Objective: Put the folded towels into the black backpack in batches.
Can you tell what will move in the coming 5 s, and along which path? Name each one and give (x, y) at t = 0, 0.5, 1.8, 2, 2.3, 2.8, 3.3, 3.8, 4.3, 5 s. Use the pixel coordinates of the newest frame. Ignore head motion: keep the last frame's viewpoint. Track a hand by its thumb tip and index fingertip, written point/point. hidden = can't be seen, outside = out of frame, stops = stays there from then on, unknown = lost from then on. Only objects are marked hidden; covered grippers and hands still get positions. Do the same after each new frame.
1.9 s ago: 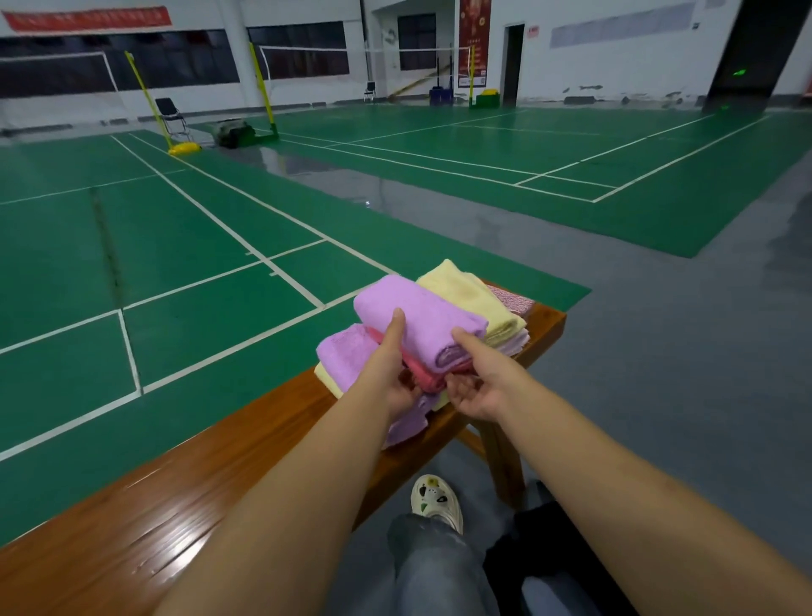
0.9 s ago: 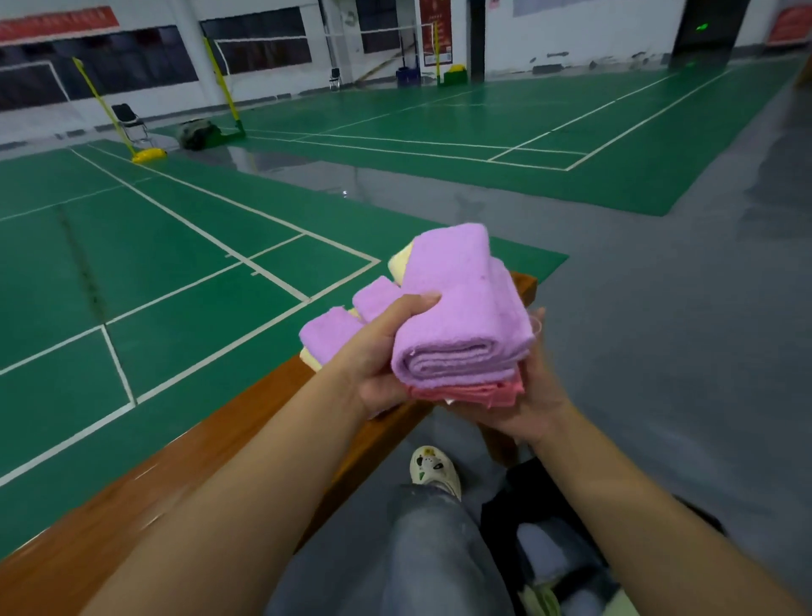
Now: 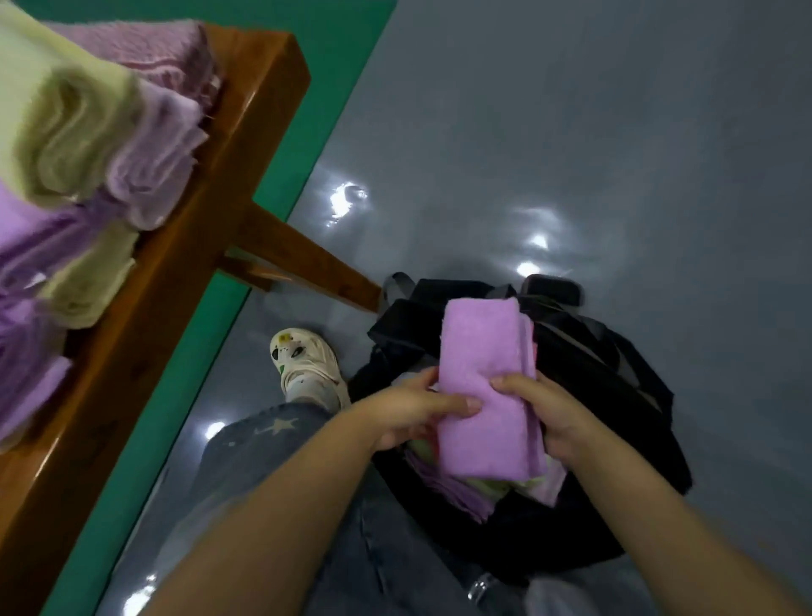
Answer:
purple and red folded towels: (488, 389) (467, 451) (436, 396) stops
purple and yellow folded towels: (23, 368) (23, 368) (23, 368) (23, 368) (23, 368) (23, 368) outside (44, 475) (435, 414) (513, 475)
left hand: (478, 403)/(472, 378) (424, 313)/(435, 332) (387, 337)/(408, 344) (315, 356)/(349, 360) outside outside outside unknown
right hand: (485, 388)/(478, 369) (465, 443)/(461, 420) (436, 389)/(431, 392) (385, 377)/(374, 378) (175, 393)/(163, 405) outside (107, 435)/(130, 422) (163, 475)/(108, 520) (410, 382)/(418, 371) (519, 444)/(508, 443)

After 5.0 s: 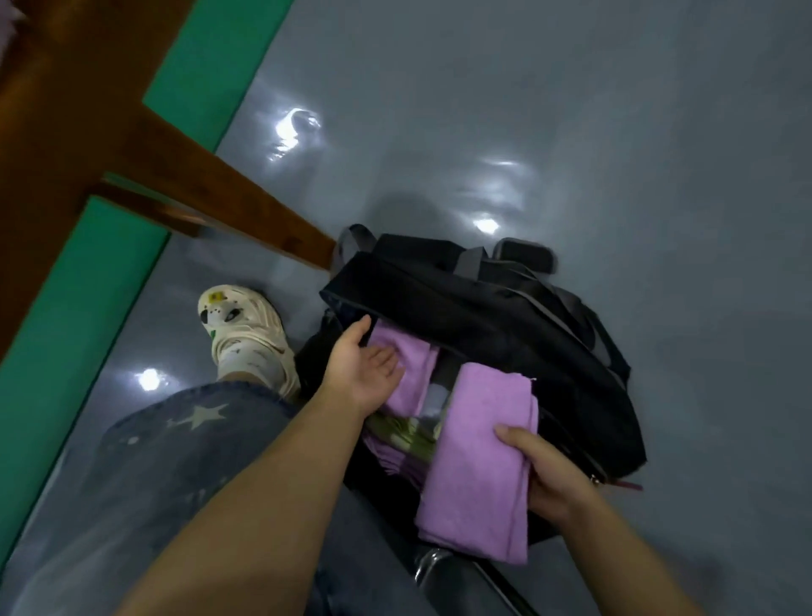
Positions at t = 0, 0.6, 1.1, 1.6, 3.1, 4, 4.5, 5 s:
purple and yellow folded towels: (480, 462) (443, 443) (450, 392) (445, 397) (438, 400) stops
purple and yellow folded towels: hidden hidden hidden hidden outside (144, 285) (480, 300) (500, 414)
left hand: (374, 317)/(391, 344) (431, 250)/(444, 250) (447, 289)/(464, 290) (397, 337)/(415, 346) outside unknown
right hand: (494, 439)/(475, 428) (447, 415)/(438, 404) (453, 357)/(453, 355) (457, 375)/(481, 379) outside unknown

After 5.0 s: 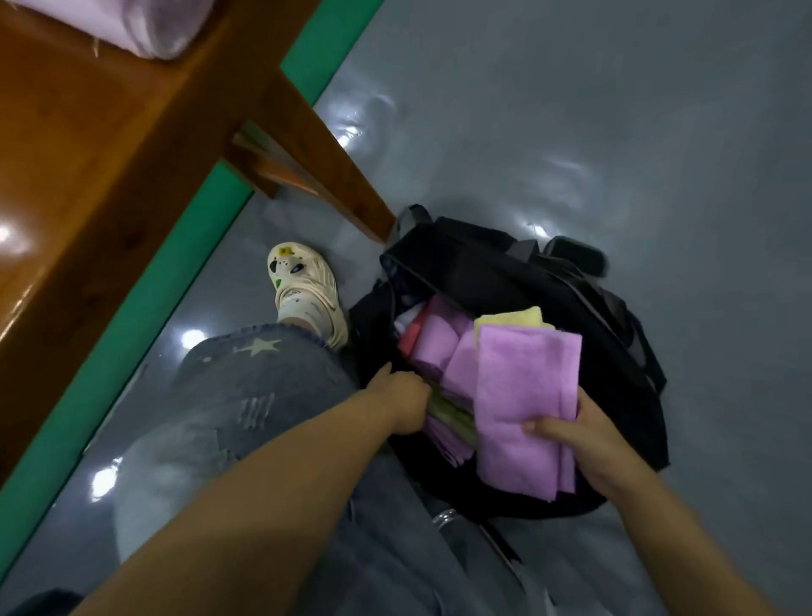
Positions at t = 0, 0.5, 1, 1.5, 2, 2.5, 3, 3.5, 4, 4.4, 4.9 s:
purple and yellow folded towels: (525, 404) (514, 406) (418, 399) (429, 430) (435, 421) (429, 407) stops
yellow and pale pink folded towels: (133, 23) (133, 23) (133, 23) (133, 23) (133, 23) (133, 23) (133, 23) outside outside outside (512, 253)
left hand: (419, 404)/(423, 396) (404, 434)/(410, 398) (386, 472)/(380, 456) (391, 450)/(396, 453) (400, 408)/(416, 398) (165, 298)/(205, 301) outside outside outside unknown
right hand: (528, 429)/(523, 379) (518, 423)/(512, 372) (429, 433)/(439, 401) (421, 443)/(416, 429) (455, 447)/(463, 416) (404, 345)/(430, 278) outside outside outside outside/(21, 148) (558, 260)/(498, 246)

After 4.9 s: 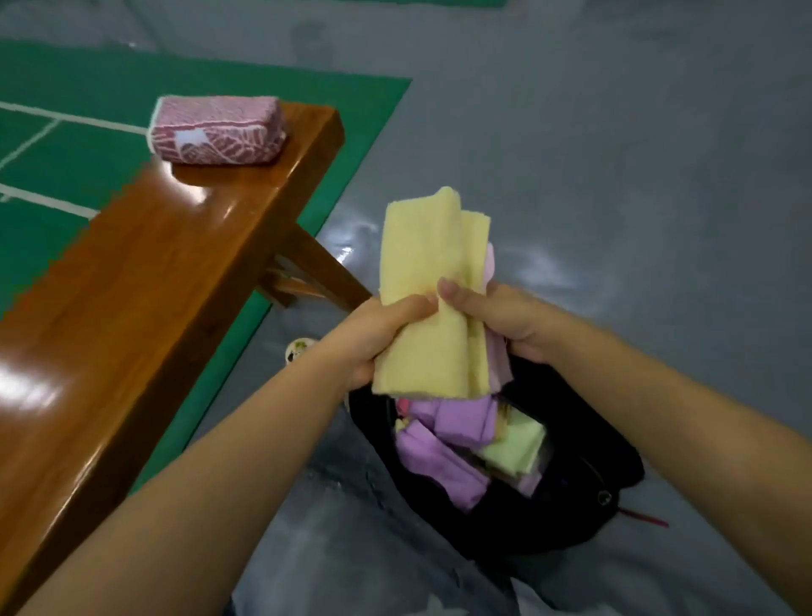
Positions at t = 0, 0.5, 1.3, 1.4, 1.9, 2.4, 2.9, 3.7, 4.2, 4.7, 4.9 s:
yellow and pale pink folded towels: (439, 298) (504, 403) (438, 412) (443, 414) (465, 410) stops
red and white patterned towel: (217, 130) (217, 130) (217, 130) (217, 130) (217, 130) (217, 130) (177, 125) (258, 209) (442, 335) (458, 372) (484, 394)
left hand: (434, 302)/(440, 300) (441, 368)/(442, 385) (433, 434)/(412, 426) (436, 433)/(416, 424) (412, 391)/(415, 397) (107, 222)/(156, 227) (69, 190)/(116, 200) (284, 217)/(289, 213) (441, 338)/(446, 337) (462, 380)/(460, 371) (482, 400)/(483, 397)
right hand: (438, 288)/(426, 294) (504, 408)/(498, 386) (443, 417)/(451, 397) (445, 420)/(462, 404) (435, 402)/(466, 362) (296, 202)/(321, 156) (214, 160)/(210, 97) (315, 274)/(297, 239) (509, 391)/(495, 400) (539, 362)/(535, 366) (561, 333)/(558, 334)

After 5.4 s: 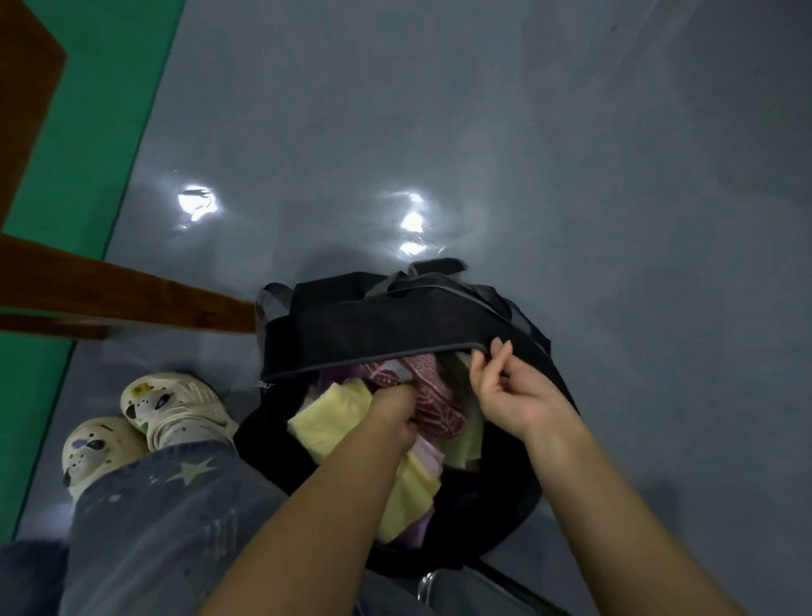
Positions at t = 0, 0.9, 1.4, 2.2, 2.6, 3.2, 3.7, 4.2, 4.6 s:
red and white patterned towel: (425, 391) (447, 419) (447, 419) hidden hidden hidden hidden hidden hidden
black backpack: (406, 406) (413, 414) (412, 418) (421, 430) (418, 433) (413, 425) (409, 424) (412, 426) (418, 436)
left hand: (422, 391)/(433, 382) (385, 362)/(390, 356) (371, 362)/(376, 360) (568, 499)/(565, 546) (544, 525)/(548, 550) (514, 503)/(519, 525) (506, 507)/(499, 522) (492, 500)/(507, 494) (521, 538)/(546, 526)
right hand: (492, 330)/(486, 333) (530, 483)/(544, 451) (554, 471)/(556, 460) (543, 532)/(549, 537) (596, 504)/(585, 543) (546, 506)/(561, 515) (573, 517)/(594, 535) (528, 515)/(526, 480) (530, 526)/(528, 528)

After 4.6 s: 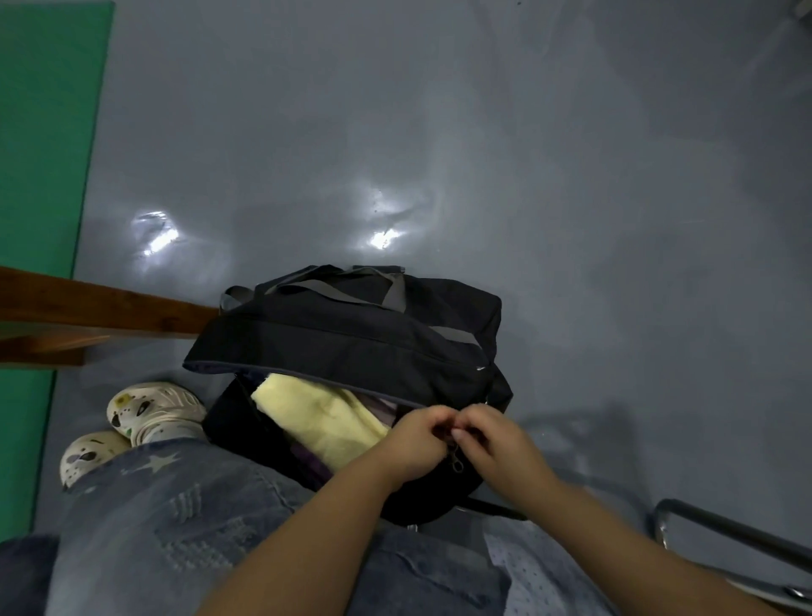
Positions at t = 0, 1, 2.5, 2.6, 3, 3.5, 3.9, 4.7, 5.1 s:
black backpack: (362, 384) (361, 385) (359, 381) (359, 381) (361, 382) (358, 375) (353, 363) (375, 369) (364, 371)
left hand: (454, 447)/(471, 432) (455, 423)/(459, 419) (441, 429)/(444, 428) (438, 429)/(442, 430) (442, 434)/(449, 436) (454, 419)/(462, 412) (479, 369)/(461, 372) (365, 394)/(361, 406) (370, 401)/(353, 412)
right hand: (452, 430)/(456, 435) (494, 441)/(489, 422) (461, 429)/(457, 406) (455, 430)/(448, 404) (476, 429)/(477, 413) (490, 419)/(496, 408) (485, 372)/(492, 364) (533, 371)/(553, 364) (523, 375)/(516, 358)

